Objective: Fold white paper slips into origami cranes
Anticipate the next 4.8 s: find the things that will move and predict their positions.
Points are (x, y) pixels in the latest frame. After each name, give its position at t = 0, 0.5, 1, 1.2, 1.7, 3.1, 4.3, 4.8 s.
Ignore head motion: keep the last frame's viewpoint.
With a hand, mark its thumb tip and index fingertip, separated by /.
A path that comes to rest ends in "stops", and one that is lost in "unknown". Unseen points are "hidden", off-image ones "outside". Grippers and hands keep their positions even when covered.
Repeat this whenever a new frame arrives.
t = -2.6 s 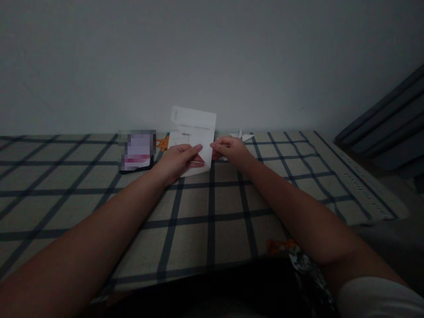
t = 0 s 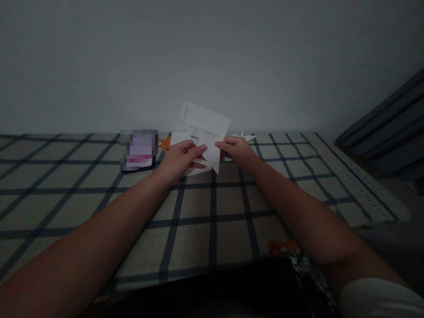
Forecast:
white printed paper slip: (207, 133) (205, 138) (205, 144) (203, 144) (202, 145) (199, 131) (209, 142) (204, 145)
left hand: (208, 147)/(204, 152) (205, 148)/(201, 153) (196, 138)/(191, 145) (188, 134)/(186, 143) (191, 135)/(187, 139) (189, 135)/(182, 140) (209, 156)/(209, 153) (210, 158)/(201, 162)
right hand: (214, 144)/(217, 150) (214, 143)/(217, 149) (213, 147)/(218, 153) (212, 149)/(217, 156) (213, 148)/(218, 155) (230, 131)/(223, 130) (220, 142)/(221, 136) (213, 147)/(213, 148)

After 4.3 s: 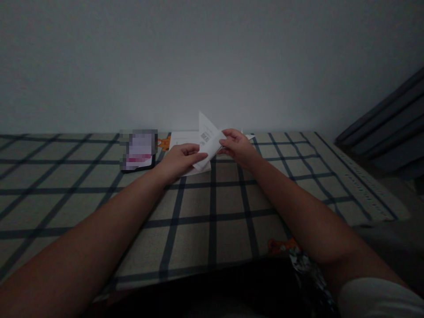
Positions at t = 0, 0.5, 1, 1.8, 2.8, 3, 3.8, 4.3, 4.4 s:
white printed paper slip: (209, 141) (203, 145) (206, 155) (213, 155) (210, 152) (210, 155) (203, 156) stops
left hand: (209, 155)/(208, 152) (209, 158)/(201, 161) (206, 148)/(202, 153) (210, 153)/(210, 149) (197, 140)/(204, 142) (188, 133)/(201, 141) (203, 151)/(203, 148) (205, 147)/(205, 147) (205, 147)/(205, 146)
right hand: (219, 142)/(220, 135) (213, 146)/(213, 148) (210, 151)/(214, 155) (212, 143)/(220, 150) (213, 142)/(219, 147) (212, 146)/(217, 151) (214, 141)/(216, 143) stops

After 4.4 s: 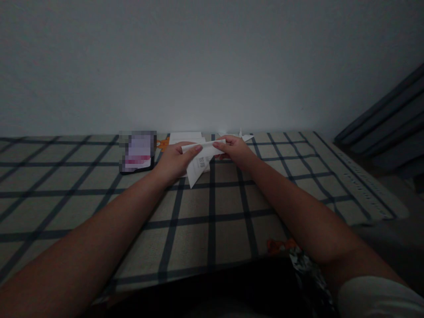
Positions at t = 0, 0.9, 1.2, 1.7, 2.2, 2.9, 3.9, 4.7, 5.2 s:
left hand: (203, 147)/(203, 147) (202, 147)/(201, 146) (199, 143)/(198, 147) (190, 138)/(192, 141) (197, 144)/(197, 148) (204, 151)/(202, 151) (202, 151)/(201, 153) (196, 147)/(196, 149) (197, 143)/(197, 146)
right hand: (213, 145)/(213, 146) (212, 144)/(213, 146) (213, 144)/(216, 145) (212, 144)/(215, 146) (212, 146)/(214, 147) (210, 149)/(212, 152) (213, 151)/(214, 153) (212, 148)/(217, 154) (213, 143)/(220, 154)

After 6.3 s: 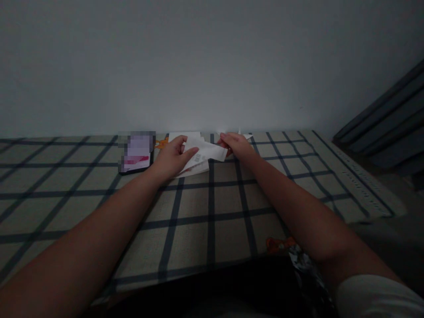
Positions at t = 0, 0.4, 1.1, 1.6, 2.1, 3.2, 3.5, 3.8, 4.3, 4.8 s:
white printed paper slip: (201, 152) (206, 158) (209, 166) (211, 169) (210, 169) (207, 161) (205, 166) (205, 167) (204, 169) (196, 158)
left hand: (200, 150)/(195, 147) (205, 156)/(202, 152) (208, 163)/(207, 161) (210, 167)/(209, 165) (210, 165)/(209, 163) (207, 159)/(204, 155) (203, 154)/(199, 157) (203, 156)/(198, 159) (204, 156)/(198, 161) (193, 146)/(187, 149)
right hand: (218, 135)/(219, 145) (212, 150)/(213, 152) (211, 153)/(212, 156) (210, 153)/(211, 157) (209, 154)/(209, 156) (211, 152)/(210, 154) (208, 155)/(209, 157) (209, 157)/(209, 158) (208, 157)/(209, 159) (218, 150)/(218, 152)

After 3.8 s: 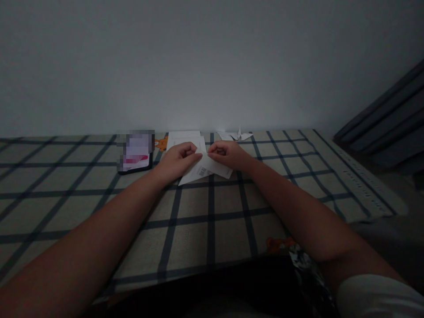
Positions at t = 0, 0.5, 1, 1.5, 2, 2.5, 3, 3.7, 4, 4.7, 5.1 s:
white printed paper slip: (205, 166) (204, 169) (195, 157) (194, 154) (197, 156) (199, 167) (201, 162) (205, 153) (203, 154) (199, 150) (198, 151)
left hand: (203, 155)/(197, 158) (204, 155)/(198, 160) (193, 145)/(186, 149) (190, 142)/(184, 146) (192, 144)/(186, 149) (199, 157)/(199, 160) (193, 154)/(194, 156) (185, 143)/(188, 146) (198, 146)/(194, 156) (191, 143)/(183, 155) (191, 143)/(185, 155)
right hand: (209, 156)/(209, 157) (208, 156)/(209, 158) (218, 149)/(218, 152) (221, 141)/(223, 145) (214, 143)/(214, 150) (213, 155)/(214, 156) (215, 149)/(219, 152) (220, 143)/(224, 146) (217, 143)/(220, 146) (216, 136)/(224, 150) (222, 127)/(229, 142)

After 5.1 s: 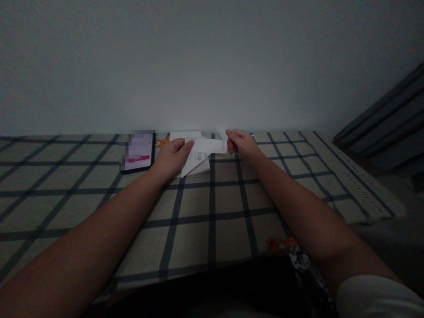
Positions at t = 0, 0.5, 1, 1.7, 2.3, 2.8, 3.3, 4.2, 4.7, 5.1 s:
white printed paper slip: (199, 151) (201, 162) (205, 165) (204, 141) (205, 141) (196, 157) (200, 160) (202, 168) (211, 181) (218, 182)
left hand: (193, 144)/(187, 155) (203, 149)/(198, 161) (212, 160)/(203, 165) (200, 143)/(197, 133) (189, 138)/(186, 138) (202, 149)/(201, 141) (198, 144)/(198, 142) (199, 147)/(198, 141) (207, 156)/(202, 157) (209, 158)/(203, 160)
right hand: (224, 128)/(230, 143) (203, 164)/(207, 152) (208, 155)/(211, 151) (218, 142)/(211, 138) (222, 144)/(213, 138) (212, 159)/(201, 153) (222, 149)/(214, 152) (213, 154)/(213, 158) (209, 155)/(209, 156) (209, 157)/(210, 158)

